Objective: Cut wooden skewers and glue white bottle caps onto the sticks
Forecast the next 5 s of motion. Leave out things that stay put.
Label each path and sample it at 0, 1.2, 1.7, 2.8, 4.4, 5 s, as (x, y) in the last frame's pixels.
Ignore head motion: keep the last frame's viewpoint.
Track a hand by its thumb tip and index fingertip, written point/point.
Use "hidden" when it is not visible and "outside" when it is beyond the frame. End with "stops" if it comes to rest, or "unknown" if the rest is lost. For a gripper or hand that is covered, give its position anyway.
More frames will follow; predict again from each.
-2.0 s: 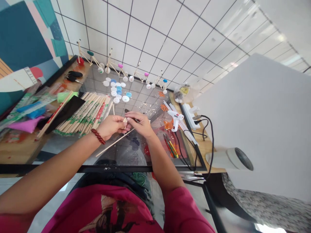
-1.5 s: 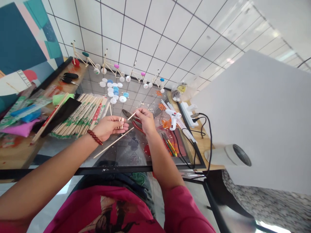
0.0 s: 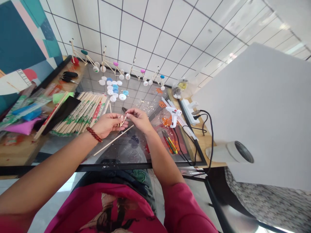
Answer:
short wooden stick: (124, 119) (123, 120) (122, 118) (123, 114) (119, 114) hidden
left hand: (125, 120)/(125, 119) (125, 120)/(126, 120) (125, 117)/(124, 116) (120, 111)/(118, 111) (120, 109)/(117, 111) (90, 93)/(90, 97)
right hand: (125, 115)/(125, 114) (125, 114)/(123, 114) (118, 127)/(122, 103) (124, 116)/(126, 115) (123, 115)/(123, 116) (170, 111)/(187, 108)

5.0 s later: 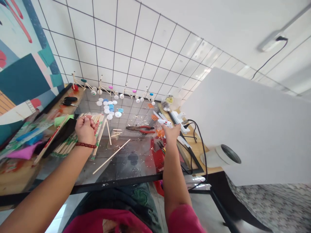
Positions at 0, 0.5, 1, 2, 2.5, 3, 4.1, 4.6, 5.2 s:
white hot glue gun: (166, 124) (164, 121) (159, 119) (152, 120) (154, 119) (152, 119) (150, 120) stops
white bottle cap: (109, 116) (109, 116) (109, 116) (114, 114) (120, 127) stops
white bottle cap: hidden hidden (111, 111) (111, 111) (110, 109) (114, 110) (119, 123) stops
left hand: (91, 114)/(90, 117) (114, 128)/(116, 127) (116, 134)/(119, 135) (116, 115)/(114, 116) (113, 117)/(113, 117) (115, 110)/(114, 112) (108, 106)/(110, 106) (106, 110)/(105, 109) (107, 102)/(108, 105)
right hand: (162, 124)/(176, 120) (160, 125)/(162, 123) (156, 122)/(157, 120) (150, 122)/(151, 120) (151, 122)/(152, 119) (150, 122)/(150, 119) (148, 122)/(149, 119) stops

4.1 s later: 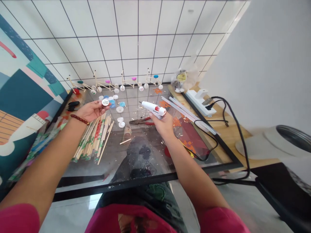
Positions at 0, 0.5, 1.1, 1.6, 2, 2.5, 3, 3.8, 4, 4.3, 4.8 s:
white bottle cap: hidden hidden hidden hidden hidden hidden hidden hidden (117, 90) (110, 100) (122, 113)
left hand: (104, 105)/(106, 104) (105, 108)/(104, 108) (104, 100)/(106, 102) (107, 99)/(109, 98) (122, 93)/(122, 92) (108, 96)/(109, 97) (109, 100)/(113, 97) (119, 100)/(116, 98) (118, 89)/(118, 92) (111, 97)/(115, 100) (124, 116)/(123, 106)

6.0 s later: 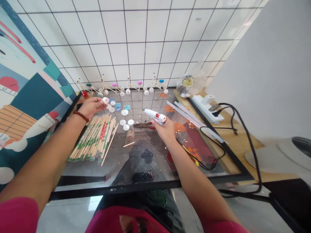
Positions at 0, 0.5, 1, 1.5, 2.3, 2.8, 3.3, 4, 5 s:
white hot glue gun: (155, 116) (155, 116) (155, 115) (155, 115) (154, 117) (155, 116) (154, 117) (150, 120) (153, 116)
white bottle cap: hidden hidden (108, 100) (101, 107) (99, 112) (99, 112) hidden hidden hidden
white bottle cap: hidden hidden hidden hidden hidden hidden (111, 97) (123, 118) (127, 121)
left hand: (105, 100)/(104, 104) (107, 108)/(106, 107) (106, 101)/(106, 102) (103, 106)/(102, 104) (103, 96)/(101, 99) (107, 101)/(105, 99) (113, 96)/(114, 99) (125, 121)/(123, 112) unknown

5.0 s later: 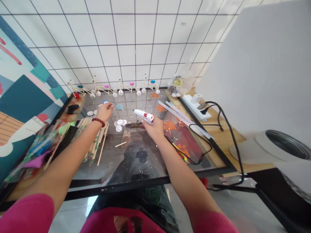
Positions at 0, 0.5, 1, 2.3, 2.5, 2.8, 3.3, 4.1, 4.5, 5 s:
white hot glue gun: (144, 116) (146, 115) (144, 117) (137, 122) (139, 120) (146, 118) (143, 123) (145, 126) (144, 124) (173, 113)
short wooden stick: (121, 144) (121, 144) (121, 144) (121, 144) (124, 143) (125, 139) (120, 130) (114, 129) (104, 123) (105, 124)
right hand: (143, 120)/(144, 117) (144, 120)/(145, 118) (142, 120)/(144, 119) (139, 126)/(140, 124) (143, 124)/(144, 120) (152, 124)/(150, 117) (147, 130)/(149, 118) (182, 151)/(180, 150) (155, 133)/(155, 125) (176, 122)/(175, 119)

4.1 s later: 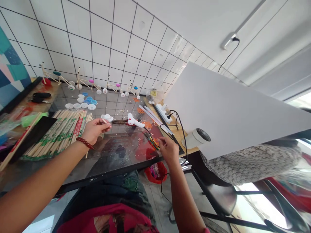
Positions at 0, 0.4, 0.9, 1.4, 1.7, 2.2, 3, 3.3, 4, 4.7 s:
white hot glue gun: (134, 121) (133, 120) (152, 114) (151, 116) stops
red-handled pliers: (122, 122) (122, 122) (122, 122) (122, 122) (122, 122) (123, 129) (118, 120) (112, 124) (111, 128) (113, 128)
short wooden stick: (105, 122) (94, 116) (96, 117) (92, 115) (88, 112) (96, 116) (104, 117) (104, 116) (103, 119) (102, 120)
left hand: (113, 124)/(107, 124) (102, 116)/(98, 116) (104, 117)/(101, 119) (98, 116)/(97, 115) (95, 114)/(95, 113) (102, 116)/(100, 117) (106, 118)/(101, 118) (106, 116)/(105, 115) (107, 121)/(105, 124) (109, 121)/(109, 120)
right hand: (158, 141)/(156, 141) (139, 129)/(139, 123) (153, 121)/(152, 120) (151, 123)/(154, 120) (133, 127)/(134, 122) (127, 138)/(128, 137) (122, 125)/(123, 130) (117, 130)/(117, 131) (114, 136)/(112, 134) (116, 137)/(118, 127)

